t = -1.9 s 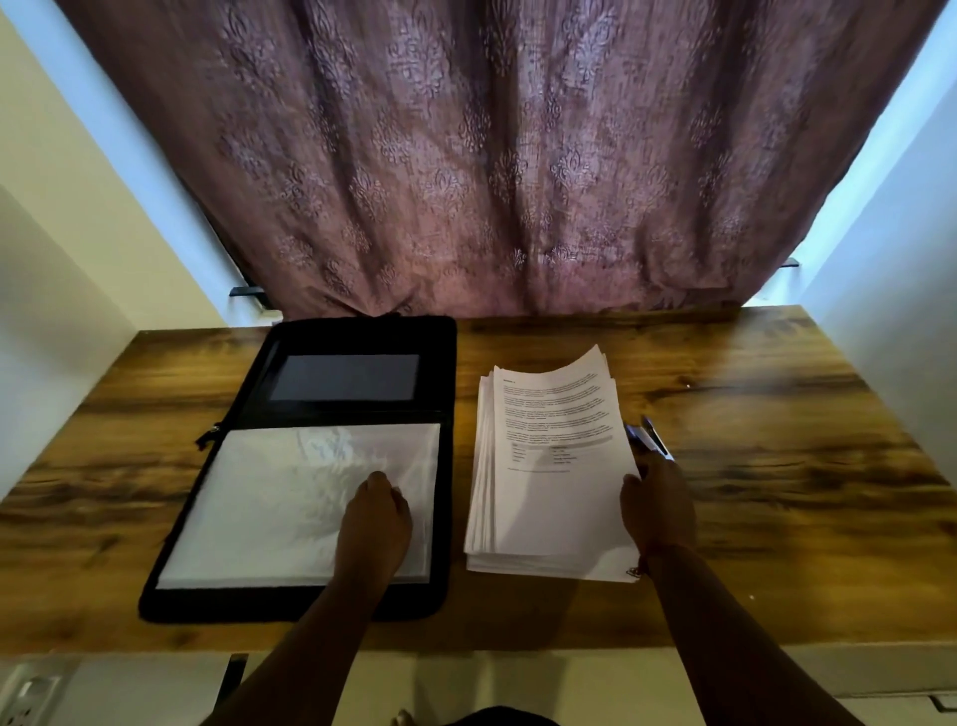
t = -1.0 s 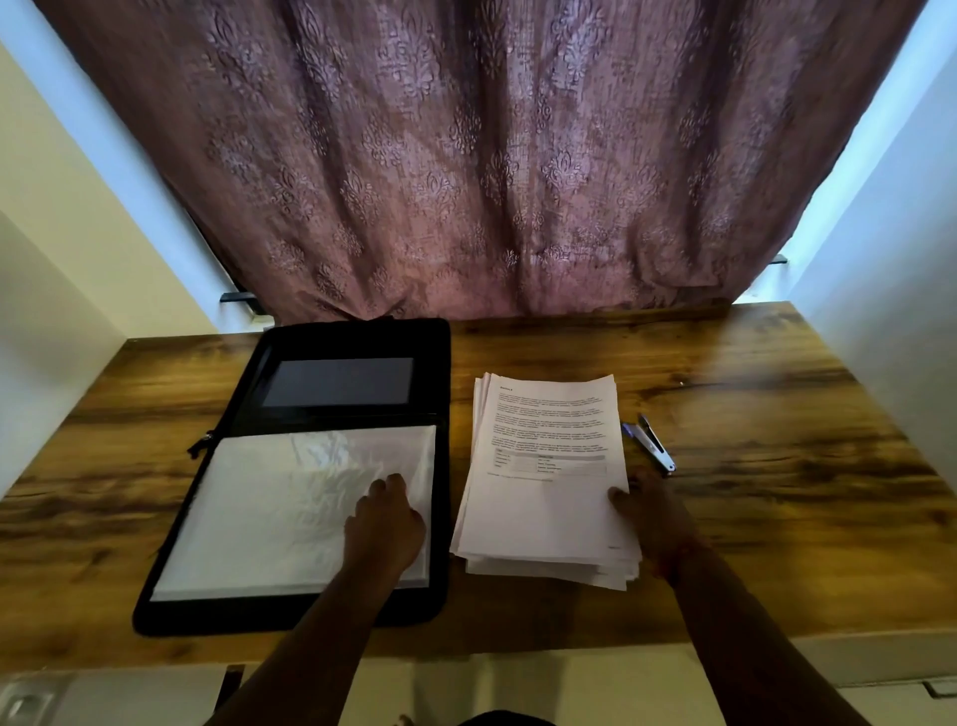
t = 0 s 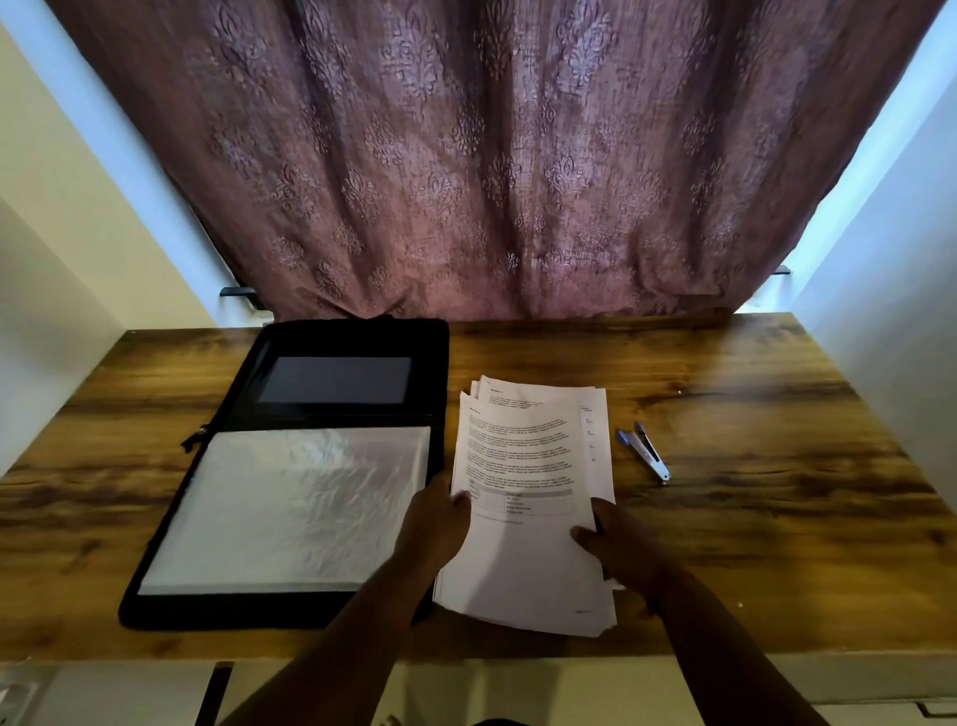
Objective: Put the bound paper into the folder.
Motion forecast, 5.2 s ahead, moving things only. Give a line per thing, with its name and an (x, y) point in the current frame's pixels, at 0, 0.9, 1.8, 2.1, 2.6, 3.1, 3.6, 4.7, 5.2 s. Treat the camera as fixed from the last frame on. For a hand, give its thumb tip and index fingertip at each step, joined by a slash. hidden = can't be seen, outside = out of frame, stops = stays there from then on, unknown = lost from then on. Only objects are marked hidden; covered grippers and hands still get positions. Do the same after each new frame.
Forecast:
stapled printed paper packet: (522, 506) (491, 482) (506, 455) (521, 467) (538, 454) (549, 489) (530, 526) (506, 509) (496, 490)
clear plastic folder sleeve: (295, 507) (295, 507) (270, 512) (277, 514) (280, 511) (296, 509) (299, 509) (299, 503) (282, 496)
left hand: (466, 489)/(466, 476) (425, 484)/(438, 474) (424, 498)/(420, 486) (418, 530)/(409, 500) (391, 488)/(390, 497) (387, 529)/(383, 520) (368, 533)/(367, 533) (401, 459)/(398, 452) (416, 419)/(411, 422)
right hand: (571, 528)/(570, 509) (588, 458)/(568, 455) (556, 505)/(565, 488) (557, 530)/(570, 510) (582, 509)/(591, 491) (617, 520)/(610, 506) (602, 557)/(598, 540) (582, 527)/(572, 509) (580, 534)/(573, 515)

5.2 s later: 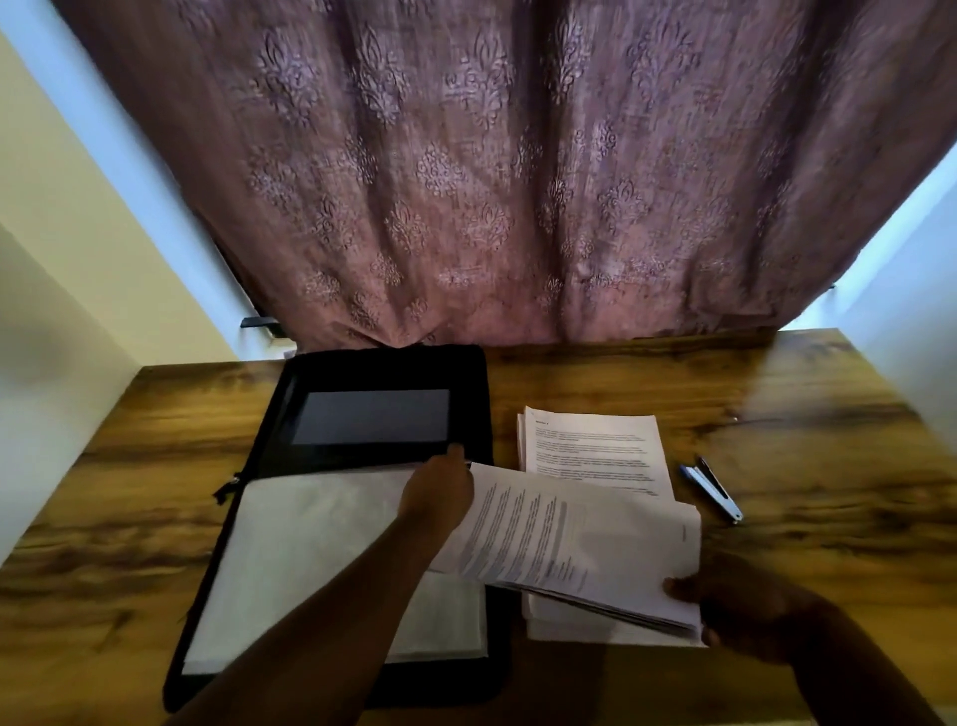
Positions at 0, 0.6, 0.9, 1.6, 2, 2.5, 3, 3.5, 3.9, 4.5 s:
stapled printed paper packet: (565, 542) (560, 547) (532, 537) (487, 549) (432, 547) (337, 558) (328, 554) (336, 552) (343, 544) (349, 427)
clear plastic folder sleeve: (336, 558) (342, 562) (346, 563) (362, 571) (357, 564) (343, 559) (339, 557) (348, 553) (356, 544) (359, 427)
left hand: (469, 463)/(463, 466) (462, 558)/(459, 511) (478, 588)/(470, 540) (487, 581)/(473, 554) (473, 584)/(464, 551) (469, 561)/(464, 550) (465, 563)/(465, 544) (413, 643)/(401, 591) (305, 638)/(312, 584) (215, 423)/(205, 425)
right hand: (669, 595)/(653, 568) (629, 505)/(623, 511) (592, 479)/(589, 475) (568, 504)/(554, 488) (526, 523)/(523, 523) (457, 531)/(450, 530) (462, 578)/(445, 530) (447, 575)/(449, 578) (452, 561)/(439, 555) (450, 401)/(447, 412)

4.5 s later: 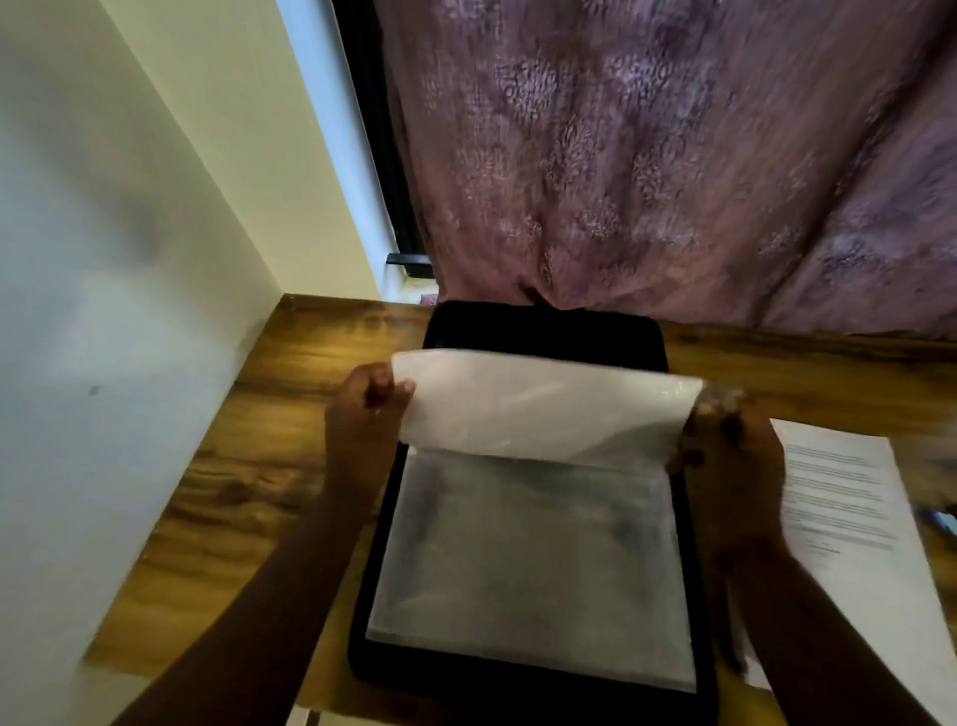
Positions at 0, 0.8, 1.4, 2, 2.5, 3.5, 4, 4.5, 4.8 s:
stapled printed paper packet: (546, 407) (528, 385) stops
stapled printed paper packet: (840, 539) (840, 539) (818, 552) (838, 562) (832, 568) (772, 551) (696, 480) (757, 496) (841, 513)
clear plastic folder sleeve: (556, 409) (535, 386) stops
clear plastic folder sleeve: (535, 566) (535, 566) (535, 566) (535, 566) (535, 566) (535, 566) (535, 566) (498, 532) (489, 526)
left hand: (408, 385)/(400, 387) (515, 459)/(513, 421) (773, 559)/(763, 514) (811, 552)/(778, 516) (775, 537)/(764, 536) (719, 526)/(703, 510) (628, 488)/(619, 469) (671, 557)/(647, 554) (699, 610)/(658, 557)
right hand: (700, 404)/(690, 415) (617, 441)/(625, 408) (881, 563)/(917, 536) (937, 573)/(930, 528) (941, 571)/(942, 523) (869, 559)/(861, 538) (873, 539)/(828, 509) (861, 586)/(854, 562) (938, 626)/(948, 596)

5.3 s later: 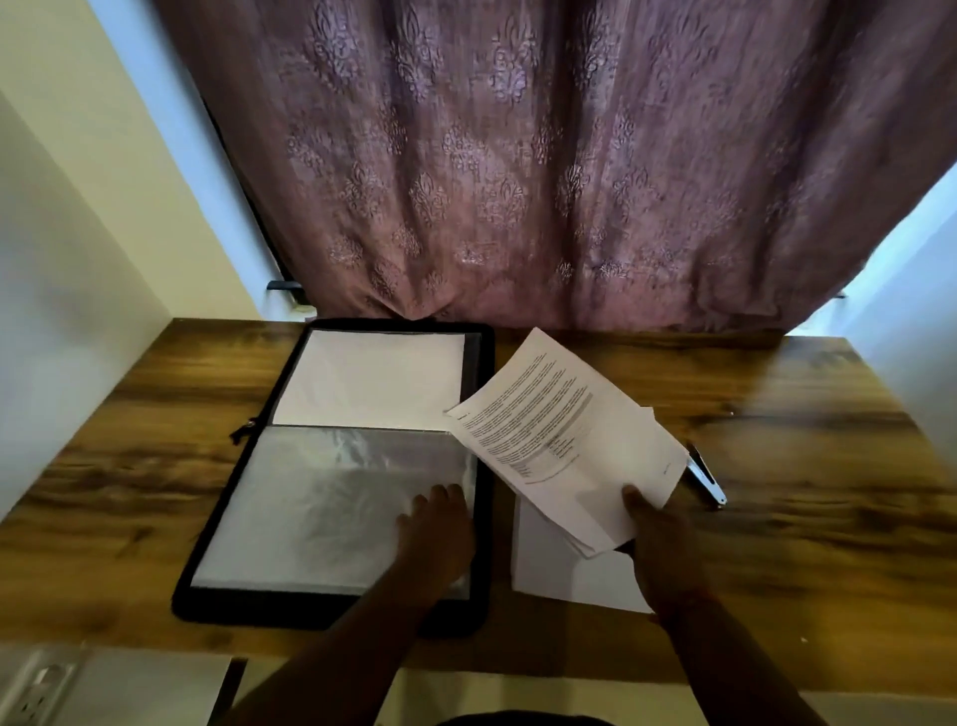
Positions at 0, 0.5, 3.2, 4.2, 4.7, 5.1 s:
stapled printed paper packet: (570, 439) (572, 454) (558, 509) (541, 506) (508, 517) (453, 510)
left hand: (464, 523)/(452, 503) (440, 519)/(429, 527) (464, 472)/(461, 450) (444, 550)/(430, 531) (453, 551)/(443, 524) (455, 549)/(447, 527)
right hand: (629, 486)/(633, 467) (637, 498)/(640, 478) (626, 557)/(621, 548) (623, 472)/(614, 467) (586, 508)/(579, 479) (542, 501)/(531, 494)

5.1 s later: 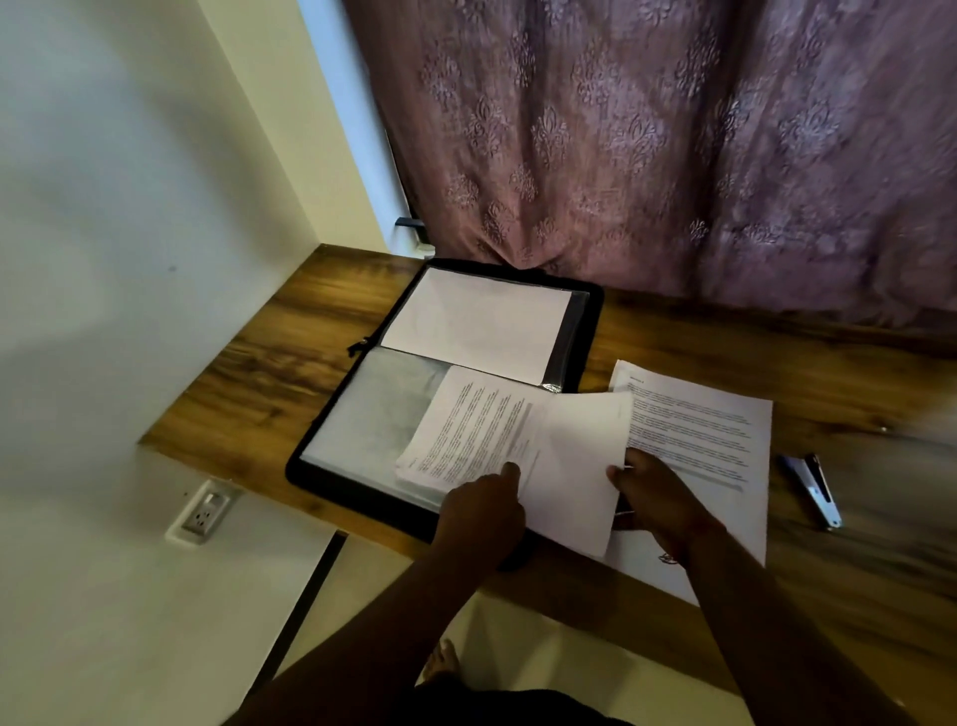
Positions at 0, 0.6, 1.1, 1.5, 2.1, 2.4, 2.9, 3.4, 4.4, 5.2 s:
stapled printed paper packet: (519, 454) (444, 429) (419, 418) (424, 423) (406, 417) (412, 409) (395, 332) (466, 312) (471, 320) (471, 320)
clear plastic folder sleeve: (419, 437) (419, 423) (419, 424) (422, 427) (413, 421) (419, 412) (402, 334) (472, 313) (478, 322) (478, 322)
left hand: (512, 489)/(510, 467) (496, 512)/(491, 482) (424, 497)/(427, 487) (433, 497)/(439, 480) (390, 477)/(400, 455) (327, 440)/(338, 436) (332, 306)/(329, 301) (396, 303)/(395, 282) (426, 461)/(435, 428) (580, 488)/(582, 435)
right hand: (610, 468)/(601, 458) (539, 459)/(548, 447) (506, 458)/(513, 447) (507, 457)/(518, 443) (498, 512)/(483, 464) (503, 498)/(496, 481) (513, 346)/(509, 348) (542, 292)/(563, 298) (455, 443)/(488, 414) (648, 490)/(672, 455)

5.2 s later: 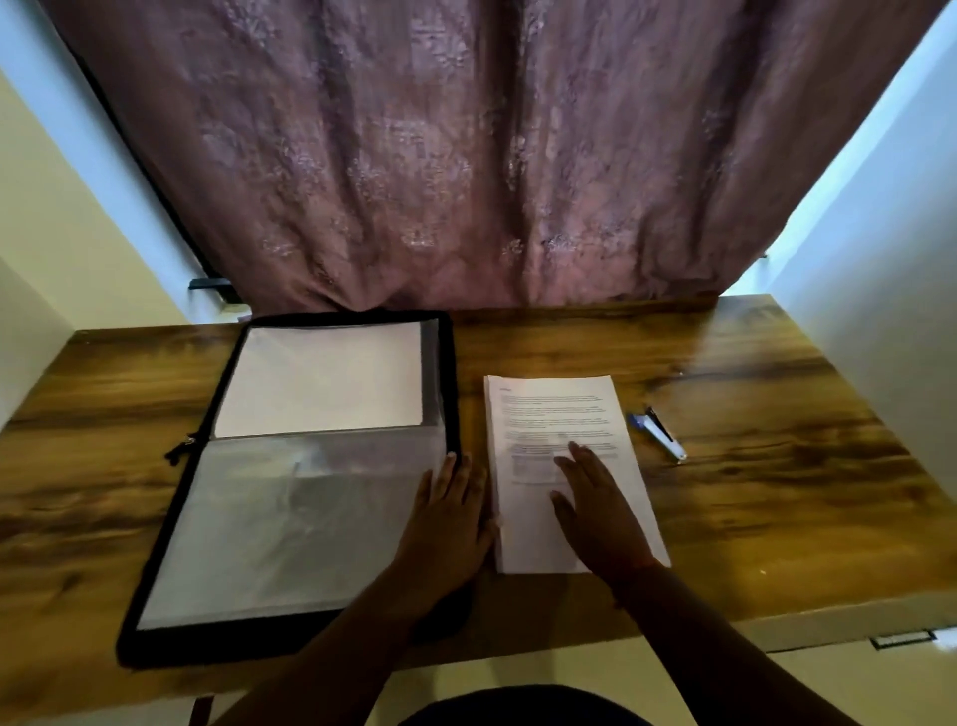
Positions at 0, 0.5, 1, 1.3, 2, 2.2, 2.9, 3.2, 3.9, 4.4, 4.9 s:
stapled printed paper packet: (565, 467) (566, 471) (580, 479) (579, 476) (484, 411) (475, 421) (542, 409) (549, 404) (542, 418) (567, 451) (577, 500)
left hand: (501, 512)/(482, 459) (537, 477)/(510, 448) (518, 464)/(517, 463) (515, 455)/(517, 459) (423, 432)/(427, 424) (423, 438)/(426, 425) (451, 510)/(427, 489) (455, 523)/(430, 502) (410, 544)/(402, 532) (400, 493)/(389, 494) (402, 499)/(398, 510)
right hand: (555, 487)/(562, 448) (613, 477)/(621, 446) (633, 462)/(631, 424) (633, 451)/(629, 429) (595, 432)/(580, 419) (538, 453)/(538, 435) (591, 453)/(604, 437) (612, 441)/(618, 425) (613, 446)/(614, 422) (641, 472)/(643, 448) (653, 515)/(654, 497)

